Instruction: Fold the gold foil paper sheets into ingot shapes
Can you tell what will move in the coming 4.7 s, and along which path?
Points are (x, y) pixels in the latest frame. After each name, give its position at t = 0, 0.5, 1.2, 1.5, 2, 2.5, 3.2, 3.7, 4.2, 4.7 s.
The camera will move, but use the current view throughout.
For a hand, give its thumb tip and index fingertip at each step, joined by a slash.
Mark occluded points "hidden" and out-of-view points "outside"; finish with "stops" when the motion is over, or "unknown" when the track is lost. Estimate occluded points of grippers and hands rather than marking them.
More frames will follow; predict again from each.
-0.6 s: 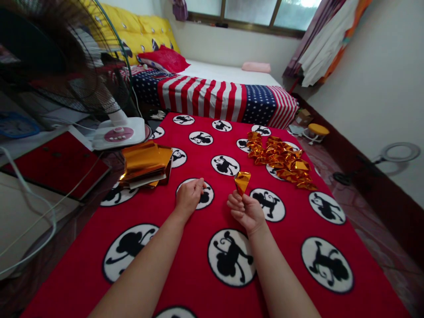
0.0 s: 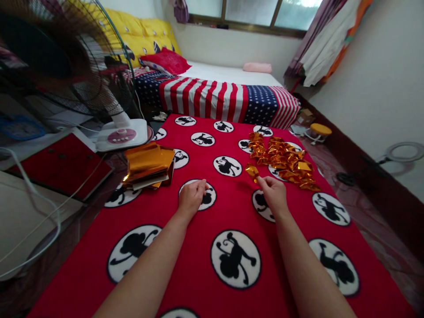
folded gold foil ingot: (252, 172) (269, 165) (269, 167) (272, 167) hidden hidden hidden hidden hidden hidden
gold foil sheet with white back: (146, 160) (146, 160) (146, 160) (146, 160) (146, 160) (146, 160) (146, 160) (147, 159) (148, 159) (194, 165)
left hand: (205, 180)/(208, 190) (204, 179)/(207, 189) (205, 180)/(208, 189) (205, 180)/(208, 189) (204, 180)/(207, 188) (160, 161)/(159, 163) (156, 168)/(155, 165) (151, 176)/(155, 171) (151, 172)/(149, 173) (191, 182)/(197, 178)
right hand: (257, 177)/(260, 188) (279, 167)/(284, 169) (280, 167)/(277, 167) (283, 167)/(282, 167) (243, 186)/(238, 179) (237, 188)/(232, 187) (237, 188)/(232, 187) (237, 188)/(232, 188) (237, 188)/(232, 188) (231, 189)/(230, 181)

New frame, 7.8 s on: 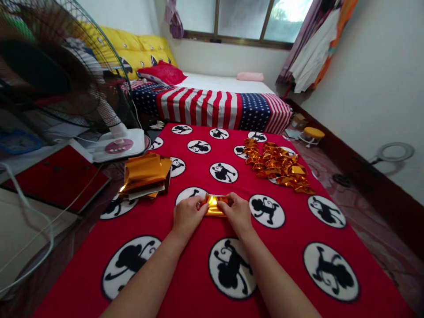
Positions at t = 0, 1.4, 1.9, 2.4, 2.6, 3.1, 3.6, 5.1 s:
left hand: (206, 204)/(203, 206) (206, 198)/(205, 198) (206, 198)/(205, 198) (205, 197)/(205, 199) (205, 197)/(206, 198) (206, 198)/(205, 199) (206, 197)/(206, 199) (202, 198)/(197, 191)
right hand: (221, 202)/(224, 202) (222, 199)/(224, 206) (222, 199)/(228, 208) (223, 198)/(228, 209) (224, 198)/(229, 209) (224, 197)/(230, 209) (224, 197)/(229, 209) (222, 199)/(221, 205)

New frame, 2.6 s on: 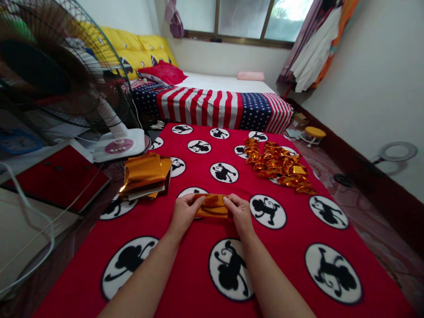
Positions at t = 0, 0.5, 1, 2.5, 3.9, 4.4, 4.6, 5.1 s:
left hand: (206, 198)/(206, 199) (206, 198)/(206, 199) (206, 198)/(206, 200) (202, 198)/(197, 192) unknown
right hand: (224, 199)/(229, 210) (225, 198)/(231, 210) (224, 197)/(230, 210) (222, 199)/(221, 205) (185, 226)/(194, 196) (182, 224)/(197, 194) (175, 216)/(195, 189) (188, 223)/(206, 193)

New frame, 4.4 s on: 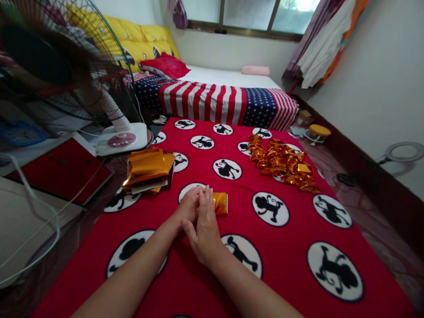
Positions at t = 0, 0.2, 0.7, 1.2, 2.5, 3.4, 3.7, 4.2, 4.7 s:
gold foil sheet with white back: (217, 203) (216, 204) (220, 203) (215, 203) (217, 177) (214, 184) (218, 187) stops
left hand: (209, 200)/(211, 197) (201, 191)/(210, 189) (207, 206)/(213, 200) (210, 208)/(213, 197) (222, 184)/(216, 187) (211, 179)/(212, 180) stops
right hand: (185, 218)/(201, 190) (178, 210)/(198, 184) (191, 217)/(209, 189) (226, 206)/(239, 191) (220, 182)/(222, 189) (224, 183)/(222, 186) (230, 181)/(229, 184) stops

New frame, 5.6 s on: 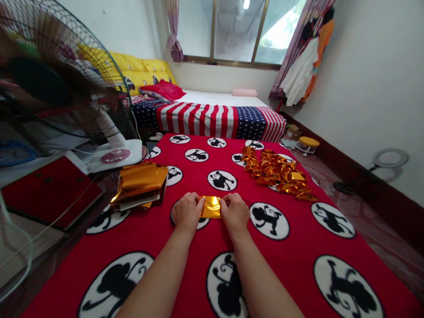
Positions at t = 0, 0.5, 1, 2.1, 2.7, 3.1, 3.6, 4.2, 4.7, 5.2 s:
left hand: (202, 198)/(198, 202) (204, 203)/(209, 201) (205, 215)/(211, 199) (199, 215)/(210, 203) (200, 218)/(209, 204) (199, 224)/(209, 211) (203, 224)/(210, 215) (202, 222)/(210, 211) (205, 204)/(207, 204) (206, 203)/(207, 202)
right hand: (223, 199)/(224, 203) (222, 201)/(220, 201) (212, 212)/(219, 201) (226, 216)/(219, 203) (227, 219)/(220, 204) (230, 226)/(220, 210) (227, 224)/(221, 213) (224, 213)/(224, 213) (224, 208)/(226, 205) (225, 204)/(226, 206)

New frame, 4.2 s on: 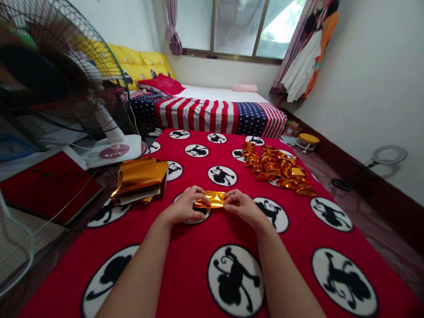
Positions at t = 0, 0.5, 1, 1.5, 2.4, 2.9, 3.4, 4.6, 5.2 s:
left hand: (203, 216)/(210, 205) (206, 199)/(208, 199) (207, 198)/(207, 197) (209, 204)/(207, 203) (205, 200)/(203, 203) (207, 202)/(204, 206) (208, 210)/(206, 205) stops
right hand: (225, 208)/(225, 207) (224, 203)/(226, 200) (225, 198)/(226, 200) (223, 202)/(225, 203) (222, 201)/(223, 205) (220, 206)/(222, 205) (213, 205)/(221, 206) (220, 211)/(221, 206) (222, 213)/(221, 206)

